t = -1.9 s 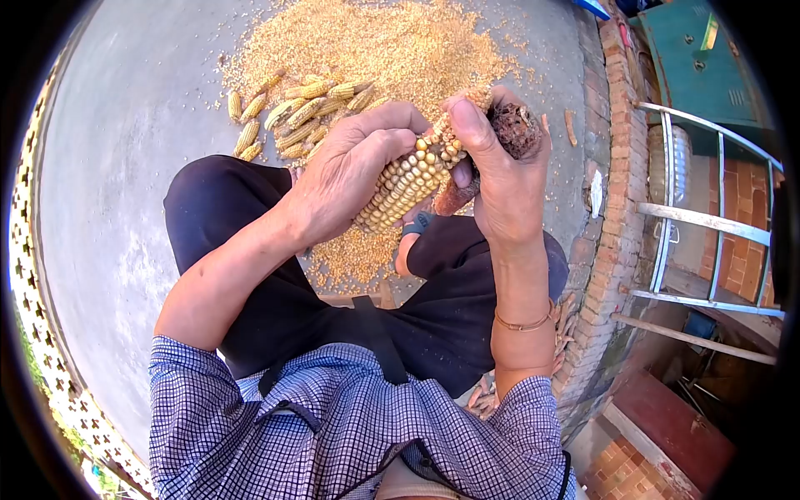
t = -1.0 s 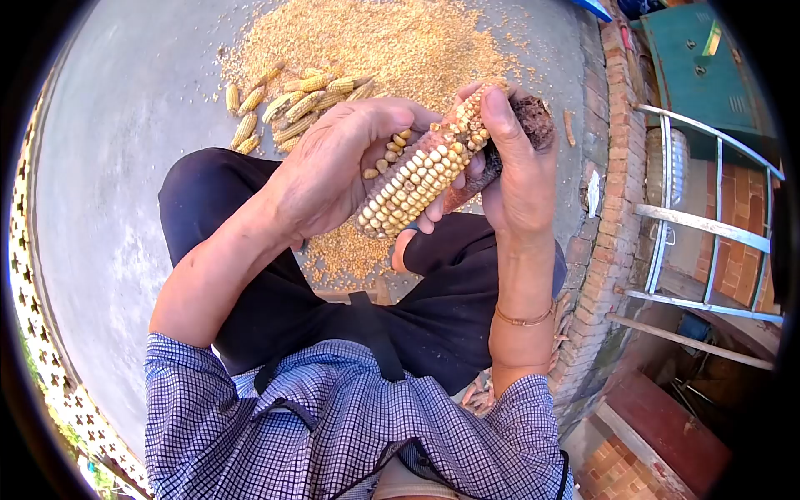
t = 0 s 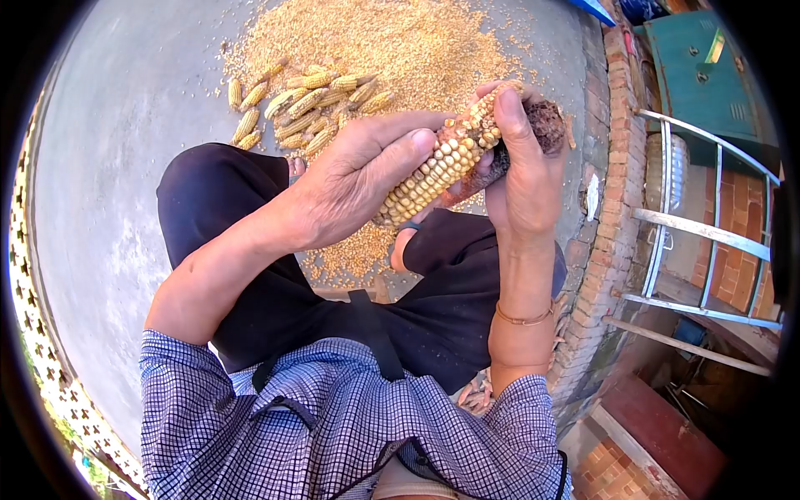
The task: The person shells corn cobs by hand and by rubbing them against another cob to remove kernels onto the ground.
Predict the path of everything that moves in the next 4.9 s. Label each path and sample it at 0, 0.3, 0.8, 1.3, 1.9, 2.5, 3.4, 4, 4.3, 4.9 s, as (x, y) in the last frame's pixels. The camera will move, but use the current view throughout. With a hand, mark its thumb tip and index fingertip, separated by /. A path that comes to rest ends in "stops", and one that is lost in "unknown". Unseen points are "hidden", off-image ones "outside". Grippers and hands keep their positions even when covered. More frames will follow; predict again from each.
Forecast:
partly shelled yellow corn ear: (446, 157) (437, 162) (441, 162) (444, 159) (470, 141) (469, 145) (463, 140) (465, 147) (480, 146) (523, 150)
bare dark reddish corn cob: (501, 159) (500, 157) (499, 159) (507, 158) (529, 151) (529, 156) (517, 151) (525, 148) (535, 144) (568, 145)
left hand: (440, 138)/(455, 121) (425, 132)/(448, 127) (433, 148)/(442, 127) (412, 92)/(456, 134) (436, 209)/(454, 111) (432, 213)/(451, 107) (418, 105)/(459, 142) (383, 77)/(456, 123) (358, 69)/(455, 120) (337, 51)/(465, 109)
right hand: (503, 90)/(487, 98) (505, 90)/(484, 96) (502, 94)/(487, 102) (522, 95)/(492, 89) (555, 94)/(529, 80) (566, 124)/(535, 87) (544, 82)/(526, 92) (553, 86)/(519, 84) (564, 88)/(524, 81) (602, 102)/(564, 77)

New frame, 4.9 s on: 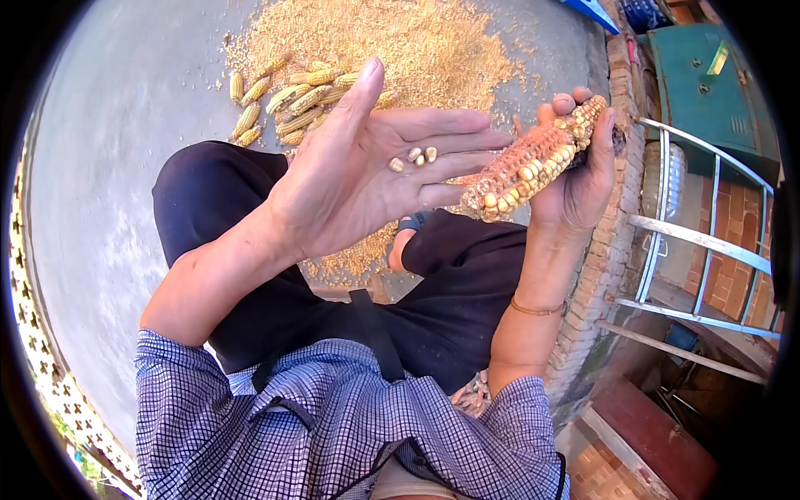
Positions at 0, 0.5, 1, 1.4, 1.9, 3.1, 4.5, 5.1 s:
partly shelled yellow corn ear: (535, 160) (535, 159) (534, 158) (511, 151) (502, 140) (499, 153) (479, 149) (475, 140)
bare dark reddish corn cob: (579, 157) (581, 159) (582, 158) (564, 156) (546, 156) (550, 154) (529, 158) (526, 157)
left hand: (362, 52)/(483, 118) (351, 48)/(487, 103) (339, 45)/(470, 90) (421, 88)/(476, 111) (452, 136)/(477, 127) (449, 129)/(475, 151) (444, 141)/(453, 150) (436, 121)/(462, 134)
right hand: (613, 118)/(579, 92) (616, 120)/(583, 92) (618, 120)/(583, 93) (601, 106)/(568, 93) (581, 94)/(557, 98) (577, 98)/(545, 90) (543, 94)/(530, 105) (540, 91)/(534, 97)

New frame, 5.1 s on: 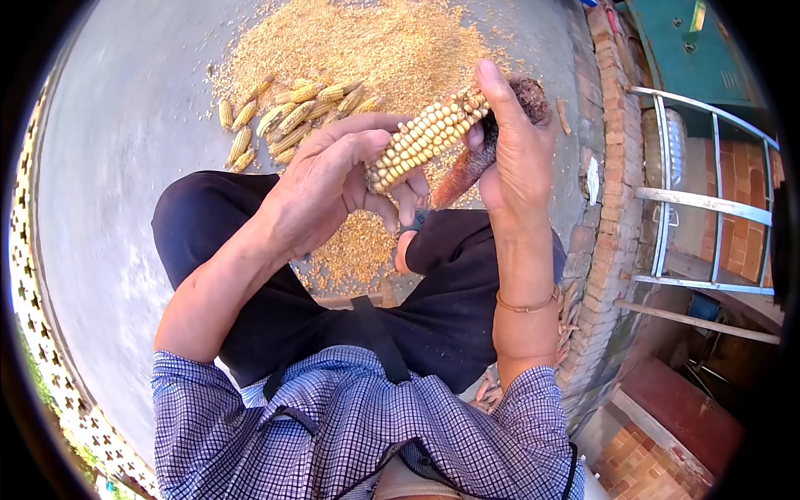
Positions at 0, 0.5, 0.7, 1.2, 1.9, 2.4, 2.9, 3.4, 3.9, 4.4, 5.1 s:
partly shelled yellow corn ear: (429, 134) (366, 83) (349, 97) (325, 112) (331, 114) (324, 119) (338, 110) (337, 114) (349, 112) (352, 115) (356, 108)
bare dark reddish corn cob: (486, 141) (474, 155) (460, 167) (396, 185) (373, 199) (369, 201) (380, 190) (375, 198) (381, 190) (375, 199) (387, 193)
left hand: (381, 123)/(420, 130) (287, 47)/(325, 80) (288, 48)/(329, 65) (269, 37)/(346, 26) (287, 46)/(358, 29) (282, 40)/(356, 38) (305, 61)/(364, 45) (296, 60)/(360, 58) (313, 70)/(363, 47) (318, 85)/(346, 56) (332, 107)/(368, 53)
right hand: (487, 70)/(485, 78) (455, 94)/(448, 95) (408, 141)/(402, 120) (334, 207)/(331, 172) (312, 220)/(318, 183) (311, 227)/(313, 193) (319, 206)/(319, 170) (316, 209)/(314, 174) (339, 194)/(326, 156) (324, 202)/(327, 132) (360, 178)/(337, 129)

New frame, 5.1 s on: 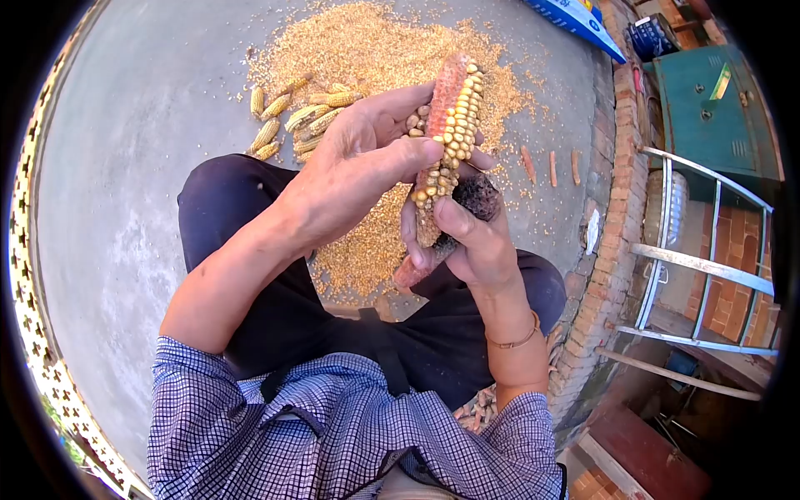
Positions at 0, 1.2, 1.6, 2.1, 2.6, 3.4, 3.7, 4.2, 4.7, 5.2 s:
partly shelled yellow corn ear: (449, 141) (447, 138) (444, 135) (441, 134) (427, 136) (419, 139) (419, 138) (419, 140) (409, 143) (406, 144)
bare dark reddish corn cob: (458, 221) (461, 221) (461, 215) (463, 216) (442, 208) (437, 213) (439, 213) (441, 218) (432, 217) (424, 218)
left hand: (446, 139)/(460, 91) (441, 155)/(456, 94) (436, 117)/(454, 91) (439, 125)/(452, 89) (418, 129)/(442, 98) (407, 120)/(431, 90) (406, 111)/(442, 92) (410, 99)/(445, 94) (403, 98)/(435, 100) (394, 98)/(428, 92)
right hand: (443, 204)/(417, 152) (425, 212)/(421, 137) (415, 217)/(404, 176) (410, 218)/(397, 169) (390, 203)/(394, 169) (382, 207)/(384, 186) (385, 213)/(384, 198) (386, 218)/(387, 206) (376, 221)/(380, 205) (369, 223)/(378, 205)

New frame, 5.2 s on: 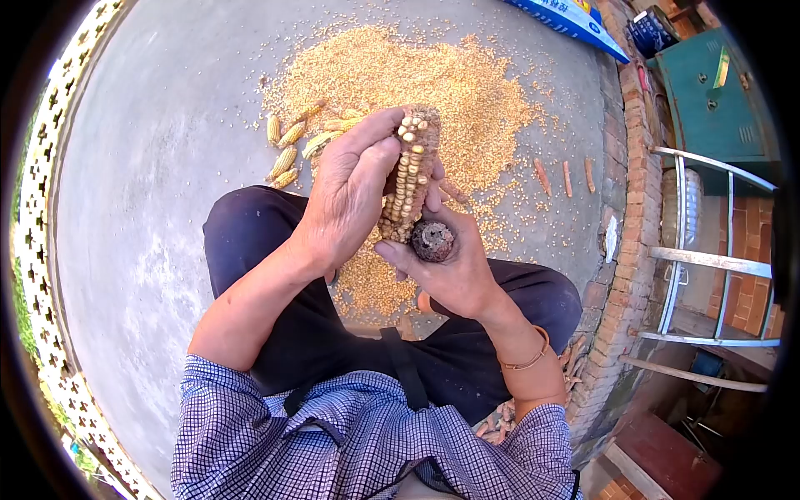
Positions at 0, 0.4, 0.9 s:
left hand: (394, 134)/(427, 123) (394, 135)/(425, 127) (395, 130)/(439, 136)

